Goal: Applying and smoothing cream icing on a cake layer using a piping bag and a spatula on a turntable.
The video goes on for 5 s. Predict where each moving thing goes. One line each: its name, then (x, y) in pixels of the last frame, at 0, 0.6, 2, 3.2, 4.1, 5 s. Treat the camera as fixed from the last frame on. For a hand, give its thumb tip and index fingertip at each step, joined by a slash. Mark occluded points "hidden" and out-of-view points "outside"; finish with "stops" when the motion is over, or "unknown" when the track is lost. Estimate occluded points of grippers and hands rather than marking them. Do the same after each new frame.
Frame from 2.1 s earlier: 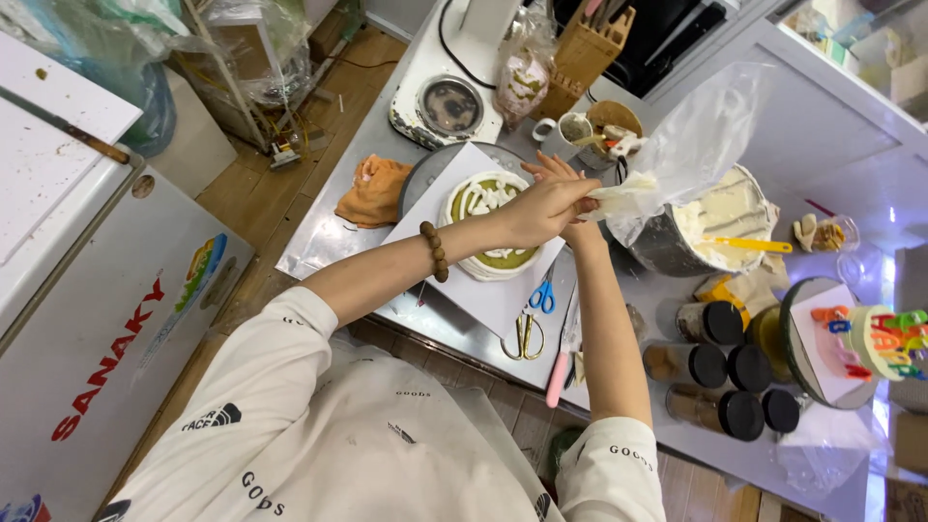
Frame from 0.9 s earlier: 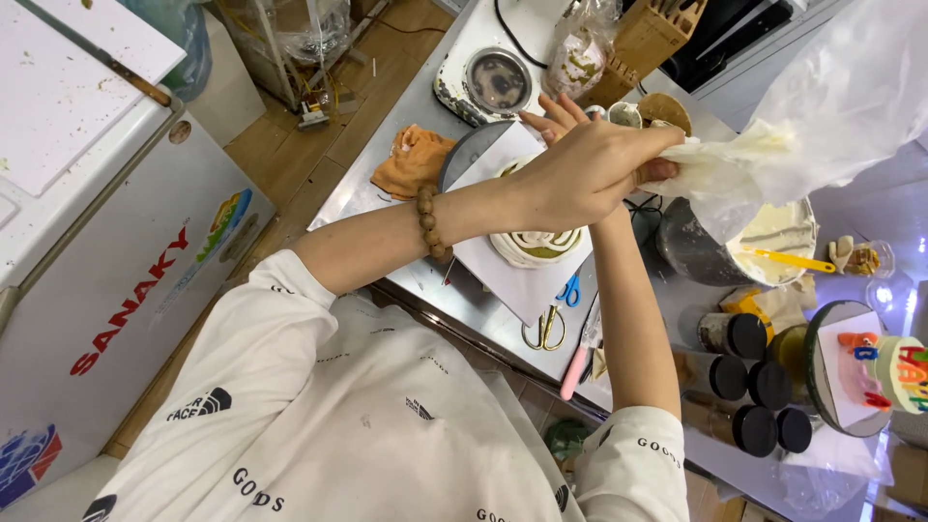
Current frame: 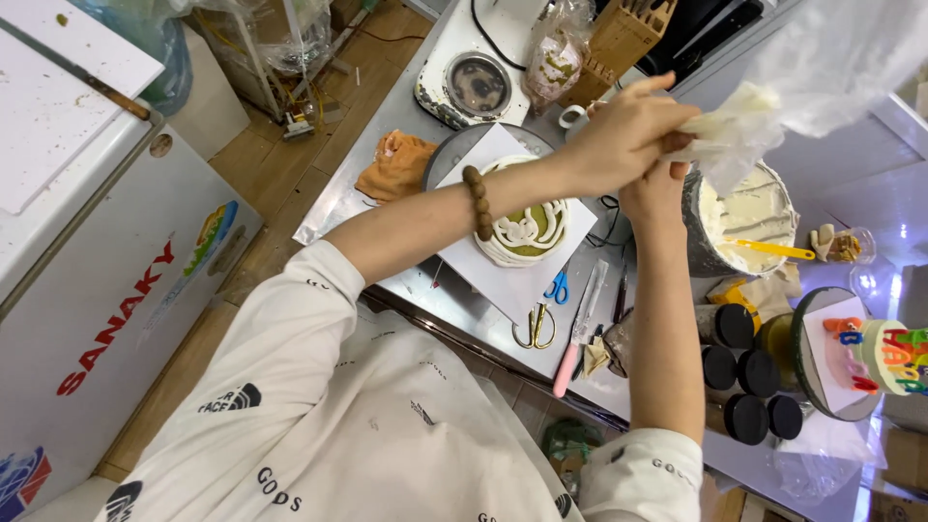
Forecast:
clear plastic piping bag: (768, 99) (794, 131) (729, 69) outside hidden hidden
pink-handled icing spatula: (581, 328) (581, 328) (581, 328) hidden (608, 341) (626, 320)
cream-topped cake on square white board: (519, 218) (519, 218) (519, 218) (519, 218) (519, 218) (542, 218)
left hand: (688, 136)/(694, 140) (697, 153)/(716, 146) (654, 143)/(651, 158) outside (404, 216)/(416, 193) (466, 227)/(457, 247)
right hand: (617, 142)/(615, 113) (569, 153)/(581, 131) (558, 168)/(570, 140) (479, 212)/(495, 190) (582, 392)/(600, 369) (594, 340)/(609, 324)

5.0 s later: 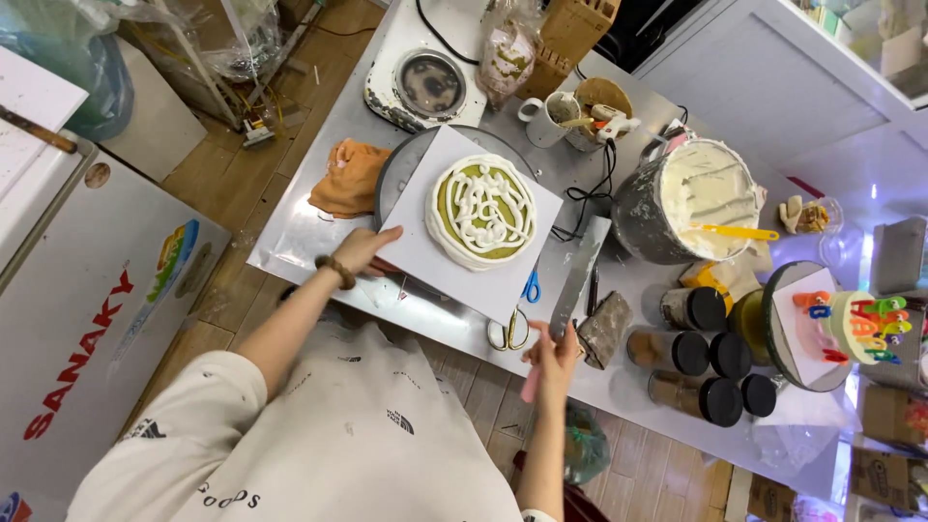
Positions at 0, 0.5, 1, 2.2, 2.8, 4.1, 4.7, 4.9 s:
pink-handled icing spatula: (563, 312) (542, 296) (535, 279) (528, 280) (531, 279) (507, 282) (507, 292) (495, 293)
cream-topped cake on square white board: (483, 212) (484, 209) (478, 197) (476, 195) (479, 194) (468, 200) (477, 207) (470, 210)
round gray cake turntable: (402, 174) (402, 174) (402, 174) (402, 174) (402, 174) (414, 260) (401, 231) (396, 241)
left hand: (399, 228)/(396, 248) (408, 251)/(376, 222) (396, 233)/(410, 214) (421, 284)/(404, 251) (421, 326)/(416, 307) (371, 227)/(374, 220) (420, 285)/(420, 265) (431, 296)/(427, 277)
right hand: (539, 333)/(555, 315) (506, 309)/(538, 298) (501, 295)/(538, 281) (501, 294)/(532, 281) (500, 294)/(533, 282) (531, 313)/(533, 287) (525, 325)/(530, 304) (529, 327)/(532, 309)

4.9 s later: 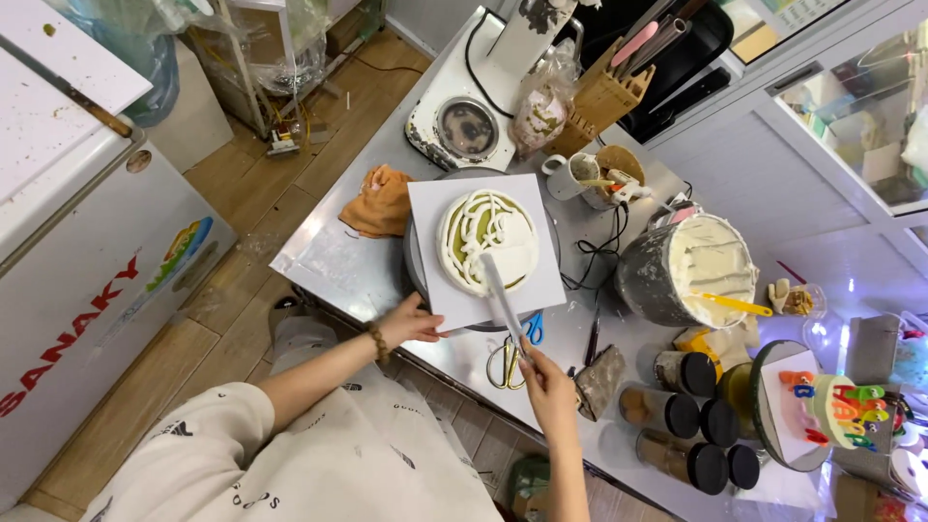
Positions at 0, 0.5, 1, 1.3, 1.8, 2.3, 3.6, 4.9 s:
pink-handled icing spatula: (512, 322) (517, 334) (548, 324) (552, 330) (533, 320) (512, 310) (547, 306) (536, 308)
round gray cake turntable: (415, 261) (415, 227) (417, 262) (438, 303) (414, 253) (416, 225) (428, 290) (420, 281)
left hand: (441, 319)/(438, 300) (408, 277)/(400, 248) (431, 326)/(431, 302) (403, 269)/(397, 248) (427, 309)/(421, 296) (393, 253)/(413, 260) (388, 251)/(419, 271) (376, 252)/(421, 274)
right hand: (535, 361)/(540, 344) (523, 375)/(529, 361) (554, 364)/(563, 350) (551, 371)/(558, 356) (539, 354)/(546, 343) (524, 345)/(532, 330) (553, 347)/(563, 330) (535, 348)/(544, 334)

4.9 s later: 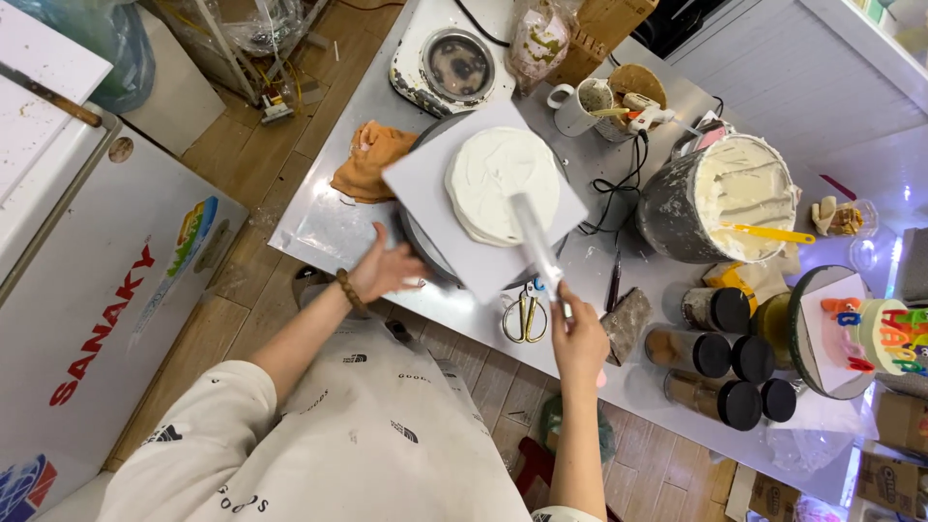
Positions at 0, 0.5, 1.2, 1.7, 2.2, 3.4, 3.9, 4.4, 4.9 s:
pink-handled icing spatula: (547, 264) (518, 270) (523, 280) (518, 267) (506, 270) (520, 198) (473, 170) (463, 132) (455, 150)
round gray cake turntable: (423, 244) (439, 257) (420, 206) (415, 212) (410, 210) (427, 178) (444, 146) (422, 178) (428, 147)
left hand: (371, 218)/(424, 236) (349, 201)/(397, 210) (349, 204)/(408, 214) (373, 225)/(432, 243) (414, 245)/(430, 242) (435, 236)/(435, 238) (430, 190)/(430, 196) (432, 237)/(433, 212) (418, 215)/(420, 201)
right hand: (547, 305)/(556, 290) (537, 307)/(545, 293) (530, 323)/(539, 305) (524, 312)/(534, 296) (518, 314)/(525, 298) (535, 211)/(535, 196) (489, 174)/(501, 184) (474, 133)/(492, 139) (472, 164)/(474, 162)

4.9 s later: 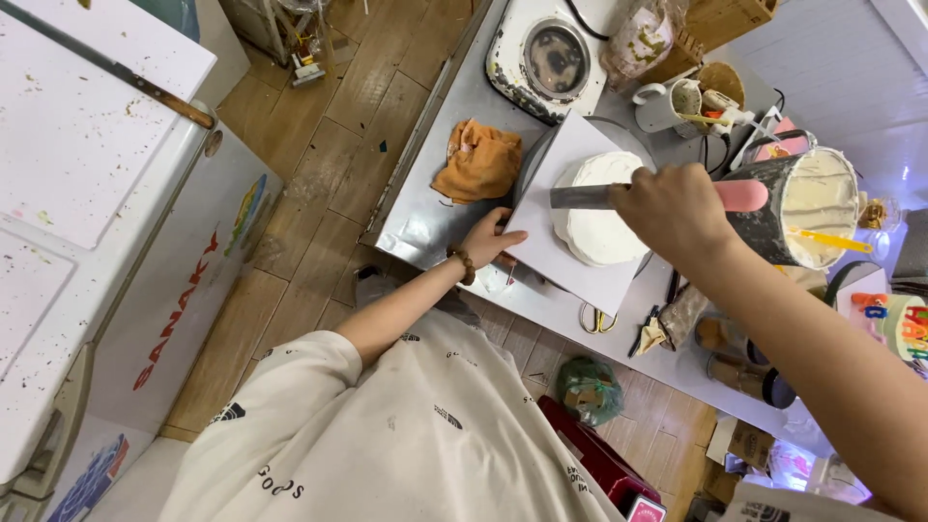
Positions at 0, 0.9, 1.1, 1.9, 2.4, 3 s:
pink-handled icing spatula: (621, 197) (620, 213) (632, 189) (629, 167) (628, 211) (654, 176)
round gray cake turntable: (534, 162) (556, 143) (572, 134) (586, 289) (559, 280) (526, 219)
left hand: (524, 234)/(516, 215) (522, 191)/(516, 180) (532, 227)/(513, 211) (539, 274)/(539, 252) (523, 226)/(519, 215) (545, 259)/(528, 234)
right hand: (644, 216)/(641, 211) (638, 219)/(641, 213) (647, 197)/(653, 196) (649, 173)/(658, 182) (645, 214)/(644, 214) (662, 177)/(686, 192)

